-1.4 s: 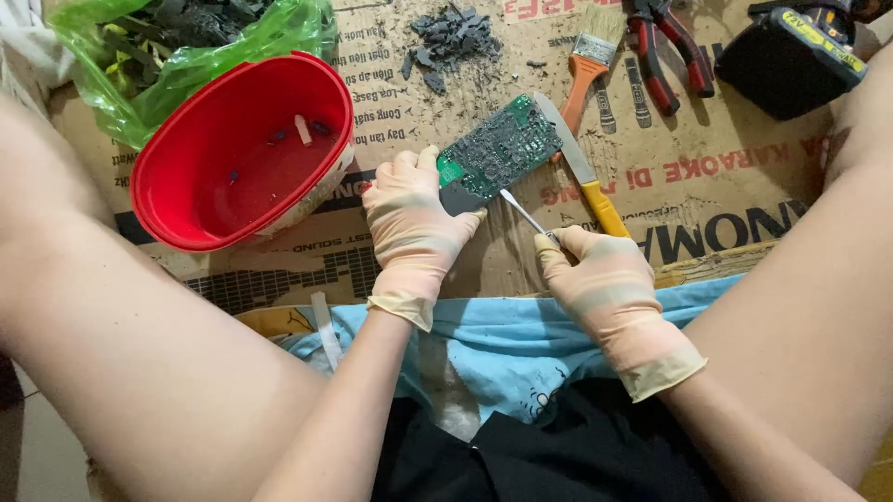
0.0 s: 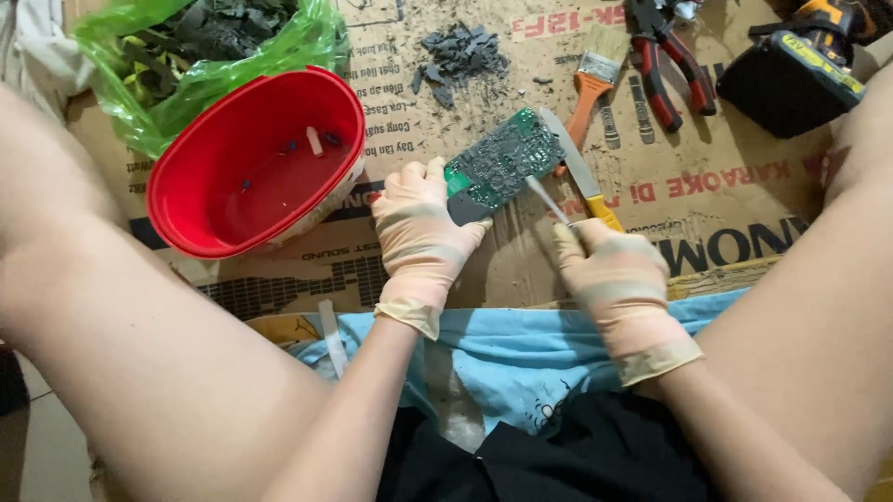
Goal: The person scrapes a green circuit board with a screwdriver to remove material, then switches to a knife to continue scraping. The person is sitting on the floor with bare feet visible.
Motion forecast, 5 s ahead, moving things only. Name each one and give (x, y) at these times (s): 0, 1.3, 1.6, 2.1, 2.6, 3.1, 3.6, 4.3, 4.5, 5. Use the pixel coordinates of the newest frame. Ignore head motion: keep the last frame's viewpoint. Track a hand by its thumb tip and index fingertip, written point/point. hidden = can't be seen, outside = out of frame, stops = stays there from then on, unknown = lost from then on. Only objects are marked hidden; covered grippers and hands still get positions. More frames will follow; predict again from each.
green circuit board with gray coating: (480, 176) (485, 170) (485, 171) (481, 170) (483, 170) (486, 175) (489, 173) (492, 175) (499, 173) (505, 172)
flathead screwdriver with amber handle: (569, 226) (555, 239) (556, 239) (557, 220) (559, 223) (567, 208) (558, 209) (553, 226) (554, 233) (594, 210)
left hand: (483, 229)/(439, 160) (483, 223)/(440, 159) (484, 224)/(440, 159) (486, 223)/(434, 158) (488, 221)/(435, 158) (492, 225)/(439, 162) (493, 225)/(443, 162) (495, 231)/(448, 169) (500, 229)/(453, 167) (508, 225)/(463, 170)
right hand: (559, 228)/(569, 238) (549, 247)/(556, 257) (551, 247)/(557, 256) (550, 222)/(555, 236) (550, 227)/(553, 239) (557, 212)/(565, 224) (548, 215)/(558, 224) (549, 247)/(558, 247) (543, 272)/(562, 270) (601, 250)/(604, 254)

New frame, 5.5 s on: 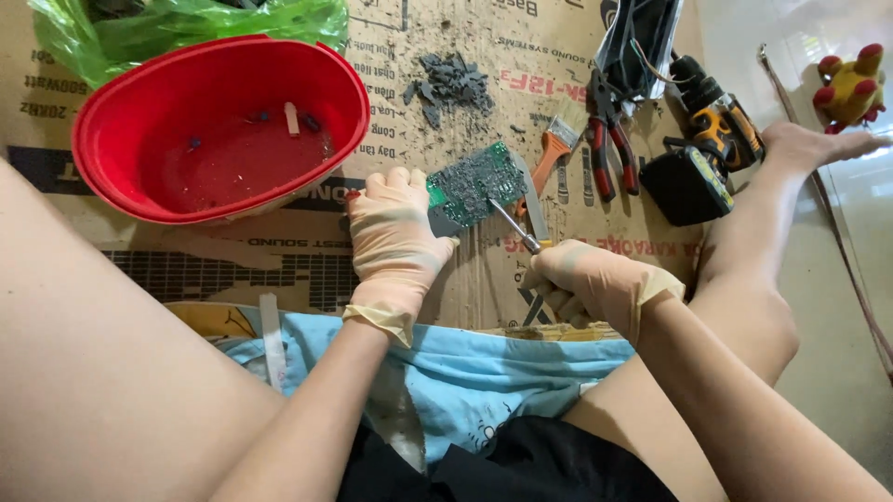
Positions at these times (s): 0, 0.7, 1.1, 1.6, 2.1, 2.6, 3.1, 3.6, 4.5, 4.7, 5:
flathead screwdriver with amber handle: (532, 243) (524, 173) (543, 222) (547, 227) (545, 209) (535, 226) (542, 216) (550, 212) (549, 206) (542, 209) (542, 211)
left hand: (450, 246)/(417, 177) (448, 242)/(425, 189) (454, 246)/(426, 194) (456, 247)/(429, 184) (457, 249)/(426, 182) (458, 245)/(426, 183) (460, 248)/(427, 187) (457, 242)/(425, 179) stops
right hand: (533, 282)/(542, 291) (508, 199)/(517, 223) (548, 231)/(555, 240) (544, 243)/(561, 226) (545, 196)/(551, 197) (521, 228)/(516, 222) (531, 213)/(527, 206) (549, 217)/(542, 208) (540, 215)/(536, 204) (535, 208)/(531, 198) (533, 210)/(530, 205)

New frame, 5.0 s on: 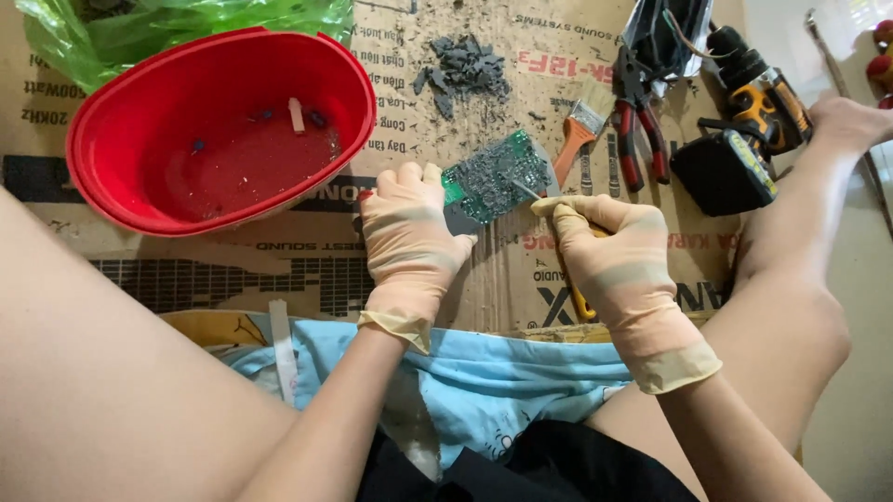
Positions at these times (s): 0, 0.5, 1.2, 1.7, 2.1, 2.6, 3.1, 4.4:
green circuit board with gray coating: (477, 185) (478, 189) (477, 192) (466, 194) (457, 195) (449, 192) (458, 197) (438, 194)
flathead screwdriver with amber handle: (561, 213) (566, 213) (552, 210) (573, 202) (550, 211) (554, 198) (593, 213) (593, 213)
knife with yellow handle: (561, 240) (561, 240) (561, 240) (561, 240) (561, 240) (561, 240) (561, 240) (536, 218)
left hand: (471, 244)/(430, 170) (469, 244)/(431, 170) (467, 245)/(430, 179) (460, 245)/(420, 183) (453, 251)/(412, 173) (441, 248)/(402, 169) (445, 243)/(419, 177) (432, 248)/(393, 163)
right hand: (552, 213)/(548, 206) (560, 219)/(553, 205) (533, 210)/(528, 195) (567, 203)/(550, 188) (547, 231)/(550, 206) (544, 220)/(550, 190) (574, 224)/(633, 200) (504, 206)/(487, 221)

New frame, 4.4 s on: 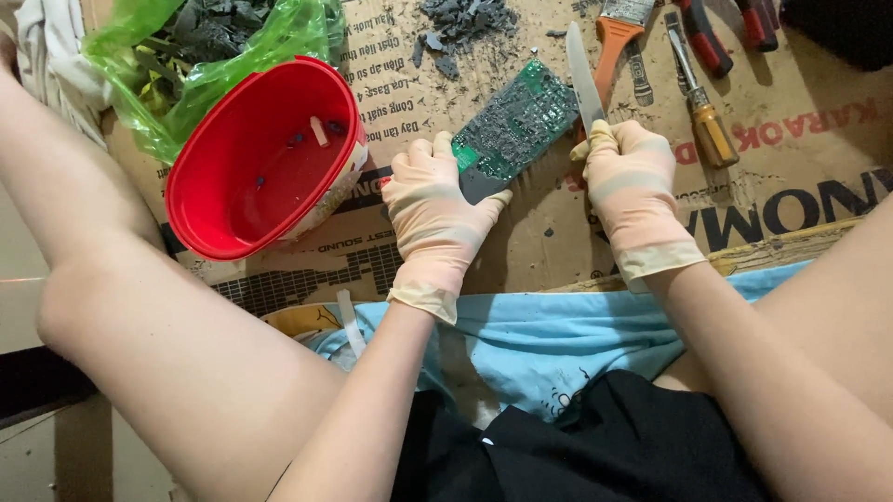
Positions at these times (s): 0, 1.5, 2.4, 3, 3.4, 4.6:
knife with yellow handle: (597, 132) (580, 135) (557, 140) (559, 139) (559, 142) (553, 150)
left hand: (504, 202)/(442, 132) (535, 193)/(446, 157) (524, 185)/(451, 150) stops
right hand: (600, 125)/(583, 150) (582, 114)/(572, 128) (568, 121)/(566, 141) (564, 123)/(565, 138) (552, 118)/(560, 129) (549, 127)/(538, 146)

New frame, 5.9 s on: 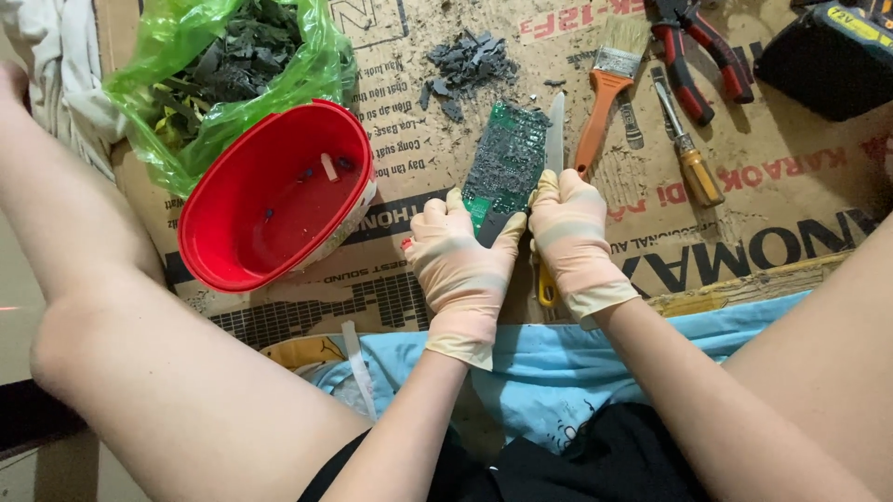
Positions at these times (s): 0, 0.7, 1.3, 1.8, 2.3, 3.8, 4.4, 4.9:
green circuit board with gray coating: (498, 184) (495, 179) (499, 182) (496, 184) (497, 182) (503, 183) (503, 179) (515, 175)
knife with yellow handle: (551, 198) (589, 204) (554, 202) (583, 171) (568, 179) (654, 109) (600, 175) (689, 131)
left hand: (526, 222)/(455, 192) (528, 216)/(454, 189) (527, 225)/(452, 189) (525, 226)/(453, 191) (526, 227)/(454, 189) (483, 234)/(456, 209) (513, 214)/(461, 185) (576, 210)/(532, 129)
right hand: (555, 167)/(552, 175) (571, 179)/(566, 209) (536, 197)/(544, 216) (567, 170)/(588, 179) (568, 196)/(571, 189) (622, 124)/(644, 134) (578, 174)/(591, 175) (676, 130)/(693, 128)

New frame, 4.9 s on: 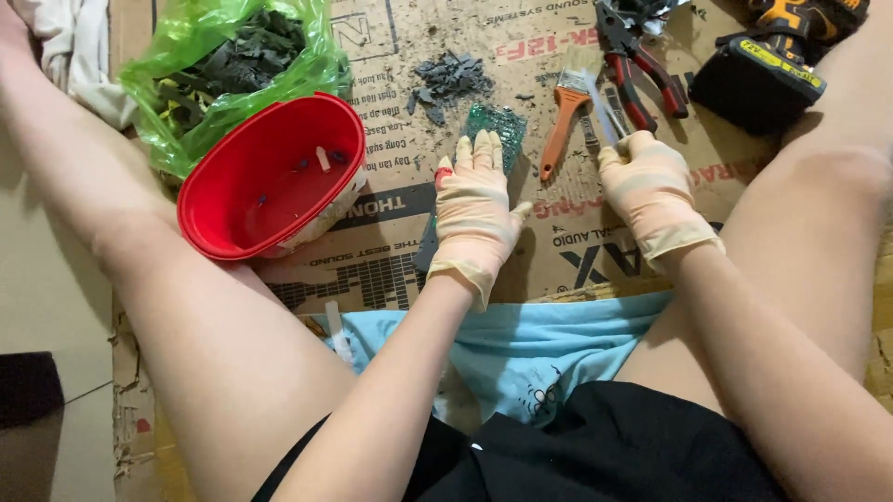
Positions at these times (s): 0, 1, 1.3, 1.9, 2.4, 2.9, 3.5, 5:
green circuit board with gray coating: (477, 179) (487, 200) (496, 210) (487, 225) (486, 221) (490, 221) (486, 220) (496, 230)
flathead screwdriver with amber handle: (619, 128) (654, 134) (648, 128) (543, 253) (507, 271) (512, 276) (493, 284) (509, 284)
knife with yellow handle: (617, 151) (573, 177) stops
left hand: (529, 210)/(492, 139) (485, 221)/(514, 171) (496, 213)/(553, 195) (432, 254)/(426, 139) (452, 244)/(397, 161) (451, 239)/(404, 165) (452, 240)/(404, 168) (477, 264)/(437, 163)
right hand: (607, 151)/(620, 152) (646, 140)/(658, 151) (639, 131)/(646, 149) (548, 262)/(545, 245) (530, 280)/(529, 260) (523, 284)/(524, 269) (510, 299)/(514, 280) (526, 299)/(539, 275)

